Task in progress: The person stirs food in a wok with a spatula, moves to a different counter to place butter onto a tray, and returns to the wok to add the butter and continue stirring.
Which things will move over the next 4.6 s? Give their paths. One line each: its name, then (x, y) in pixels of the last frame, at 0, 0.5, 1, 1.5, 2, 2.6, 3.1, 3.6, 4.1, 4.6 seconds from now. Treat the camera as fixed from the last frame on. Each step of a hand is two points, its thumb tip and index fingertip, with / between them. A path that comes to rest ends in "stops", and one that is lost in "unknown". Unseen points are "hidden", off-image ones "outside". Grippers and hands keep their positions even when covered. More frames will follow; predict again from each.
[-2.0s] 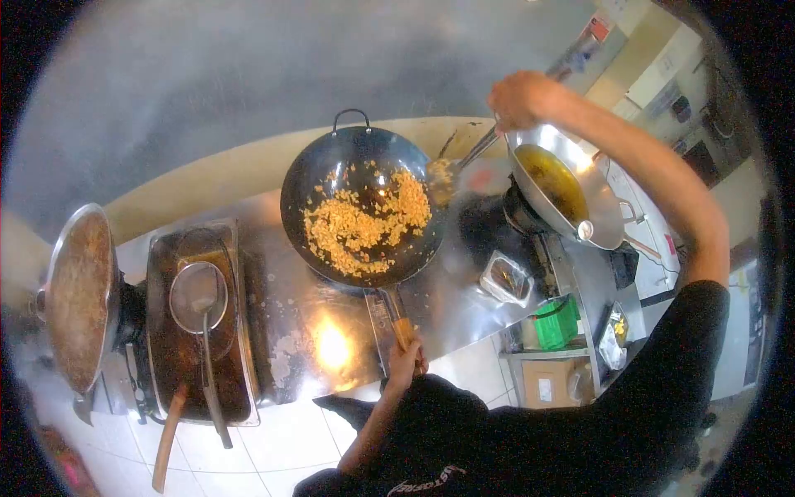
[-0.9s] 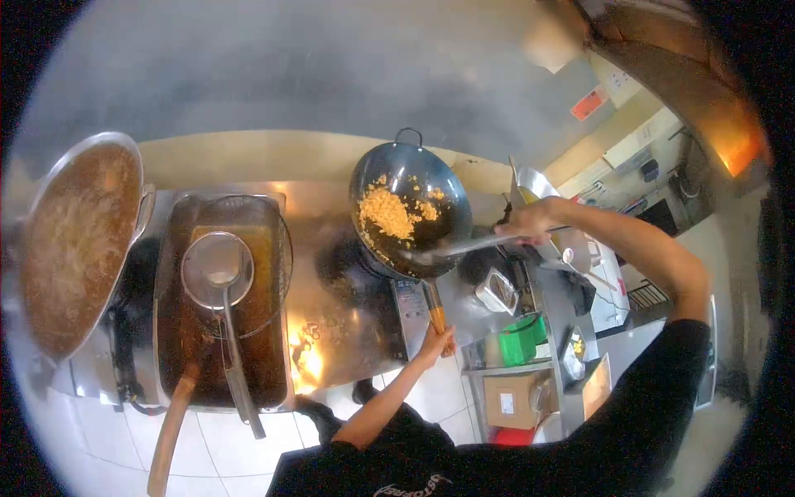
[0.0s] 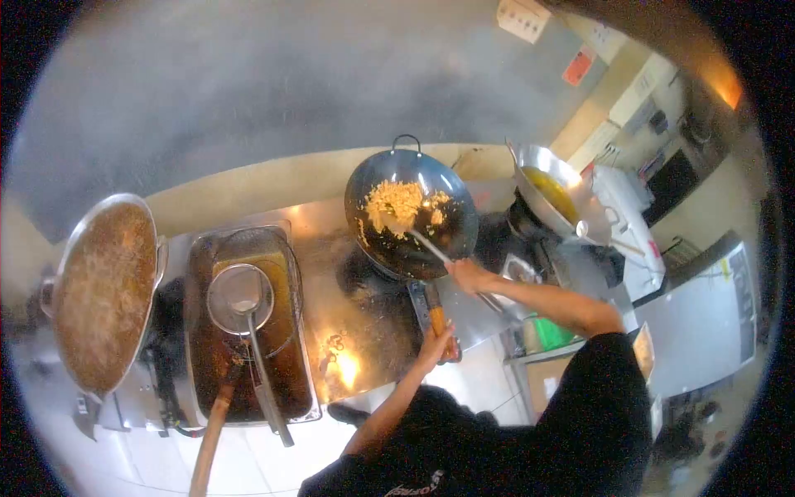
black wok with wooden handle: (411, 215) (420, 212) (423, 213) (415, 216) (413, 216) (423, 213) (423, 214) (419, 214) (426, 214) (430, 213)
long metal spatula: (441, 256) (474, 240) (476, 231) (467, 228) (464, 210) (476, 213) (480, 235) (511, 221) (496, 169) (525, 170)
left hand: (454, 322)/(453, 328) (453, 322)/(452, 325) (460, 317)/(460, 322) (460, 320)/(458, 326) (455, 321)/(451, 326) (458, 319)/(456, 324) (457, 319)/(456, 325) (457, 319)/(456, 324) (454, 320)/(452, 325) (467, 311)/(466, 320)
right hand: (464, 266)/(467, 269) (480, 254)/(486, 261) (499, 232)/(498, 222) (487, 231)/(494, 225) (461, 205)/(481, 208) (493, 214)/(495, 210) (501, 241)/(499, 238) (514, 215)/(511, 216) (504, 166)/(504, 165) (527, 179)/(520, 170)

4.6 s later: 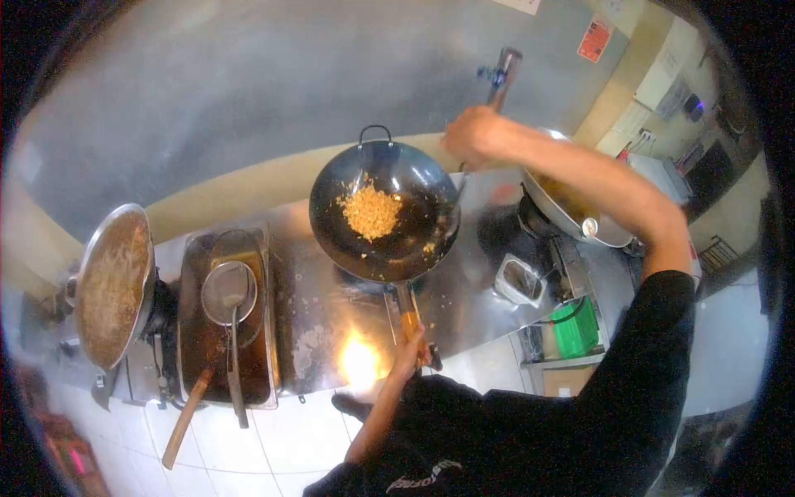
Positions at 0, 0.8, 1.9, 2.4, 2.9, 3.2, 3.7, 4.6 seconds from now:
black wok with wooden handle: (384, 212) (367, 218) (388, 212) (380, 214) (372, 217) (374, 215) (380, 208) (368, 215)
long metal spatula: (472, 155) (419, 236) (472, 215) (414, 223) (417, 241) (428, 249) (448, 201) (428, 250)
left hand: (421, 322)/(423, 331) (406, 332)/(407, 336) (415, 325)/(415, 332) (414, 328)/(415, 332) (403, 331)/(403, 335) (407, 330)/(408, 338) (427, 319)/(429, 329) (378, 391)/(387, 393)
right hand: (472, 166)/(465, 156) (426, 253)/(433, 253) (476, 216)/(475, 217) (434, 225)/(433, 225) (436, 258)/(428, 250) (451, 265)/(449, 262) (459, 201)/(461, 197) (431, 269)/(436, 267)

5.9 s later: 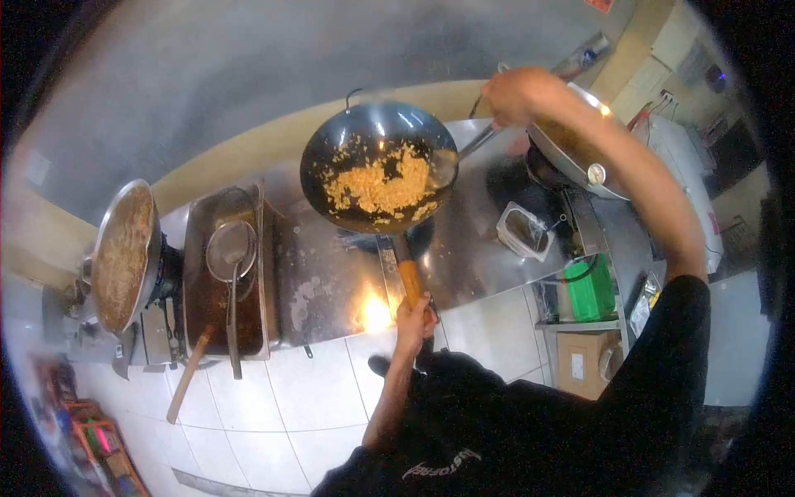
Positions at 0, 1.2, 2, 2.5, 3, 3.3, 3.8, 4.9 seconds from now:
long metal spatula: (491, 130) (397, 182) (427, 239) stops
white paper wrapper: (643, 327) (643, 327) (643, 327) (643, 327) (643, 327) (643, 327) (650, 322) (653, 301)
left hand: (427, 287)/(427, 294) (403, 320)/(404, 325) (416, 342)/(421, 343) (518, 428)/(505, 431) (663, 387)/(660, 387) (659, 308)/(659, 300) (658, 300)/(657, 295) (647, 299)/(640, 289)
right hand: (493, 117)/(502, 108) (424, 217)/(398, 194) (505, 311)/(511, 306) outside/(480, 495) (635, 430)/(629, 429) (648, 362)/(649, 361) (658, 335)/(656, 336) (663, 293)/(669, 295)

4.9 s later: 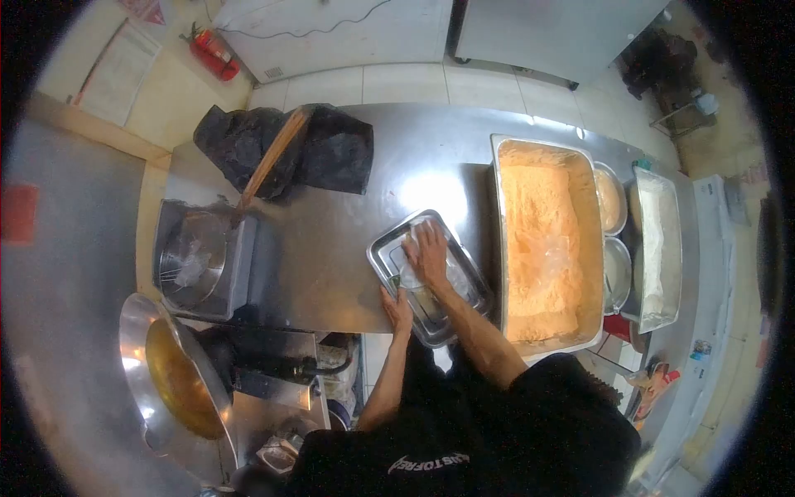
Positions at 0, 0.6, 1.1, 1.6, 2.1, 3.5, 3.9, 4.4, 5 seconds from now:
shallow steel tray: (430, 277) (398, 406) outside outside outside outside outside outside (430, 313)
white paper wrapper: (417, 248) (357, 394) outside outside outside outside outside outside (442, 304)
yellow butter pieces: hidden (342, 390) outside outside outside outside stops
clear plastic bag: (450, 280) (411, 421) outside outside outside outside outside outside (430, 304)
small green and clear sachet: (397, 283) (379, 426) outside outside outside outside outside outside hidden
left hand: (402, 284)/(383, 279) (384, 438)/(370, 433) outside outside outside outside outside outside (354, 389)/(358, 384)
right hand: (408, 241)/(419, 221) (354, 416)/(343, 400) outside outside outside outside outside outside (454, 308)/(455, 306)

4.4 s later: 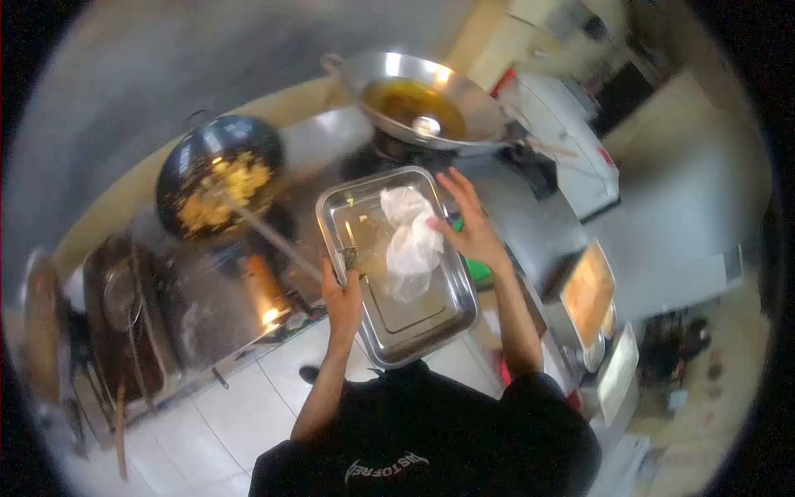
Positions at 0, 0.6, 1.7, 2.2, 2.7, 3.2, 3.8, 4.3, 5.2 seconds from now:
long metal spatula: (267, 232) (267, 232) (267, 232) (220, 251) (238, 168) (152, 152) (167, 160) (231, 143) (244, 182)
shallow steel tray: (396, 266) (538, 257) (528, 239) stops
white paper wrapper: (411, 224) (547, 259) (534, 243) stops
clear plastic bag: (407, 273) (529, 263) hidden hidden hidden hidden hidden hidden hidden
small green and clear sachet: (350, 257) hidden (352, 241) stops
left hand: (354, 262)/(349, 252) (517, 224)/(514, 228) (320, 353)/(321, 346) (235, 292)/(248, 285) (263, 304)/(266, 297) (211, 404)/(216, 402) (196, 411)/(201, 411) (213, 394)/(217, 392) (228, 394)/(232, 391)
right hand: (439, 213)/(446, 182) (542, 271)/(539, 275) (258, 224)/(267, 236) (226, 254)/(246, 254) (252, 179)/(262, 173) (148, 133)/(151, 126) (156, 132)/(164, 111) (237, 122)/(248, 112) (262, 190)/(273, 186)

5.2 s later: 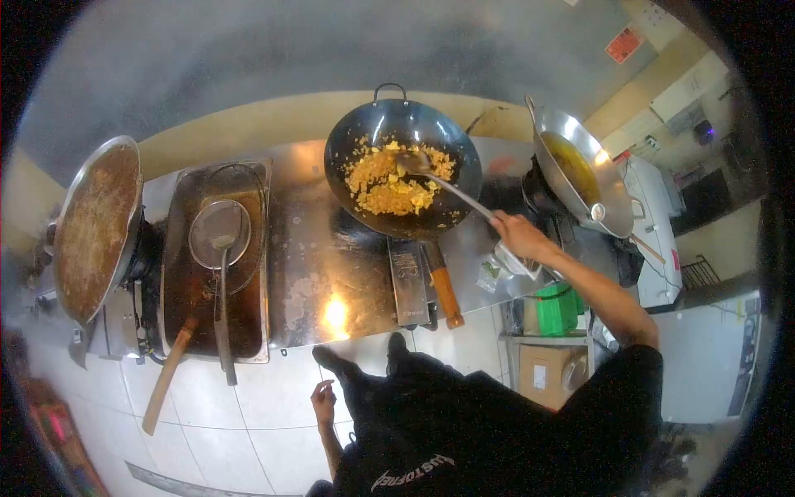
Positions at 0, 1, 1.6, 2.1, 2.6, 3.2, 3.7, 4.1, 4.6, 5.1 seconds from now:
long metal spatula: (470, 201) (434, 219) (436, 227) (438, 231) (432, 240) (428, 219) (490, 147) (517, 203) (472, 212) (470, 204)
left hand: (330, 381)/(334, 379) (287, 385)/(292, 384) (285, 382)/(289, 381) (291, 378)/(295, 376) (280, 383)/(284, 380) (302, 367)/(306, 364) (409, 294)/(414, 292) (457, 280)/(461, 285) (452, 284)/(453, 289) (449, 286)/(448, 291)
right hand: (496, 224)/(498, 221) (466, 227)/(507, 248) (448, 245)/(476, 262) (449, 239)/(483, 260) (461, 244)/(490, 271) (455, 234)/(479, 258) (528, 147)/(531, 140) (527, 197)/(522, 211) (507, 240)/(491, 251) (508, 224)/(498, 248)

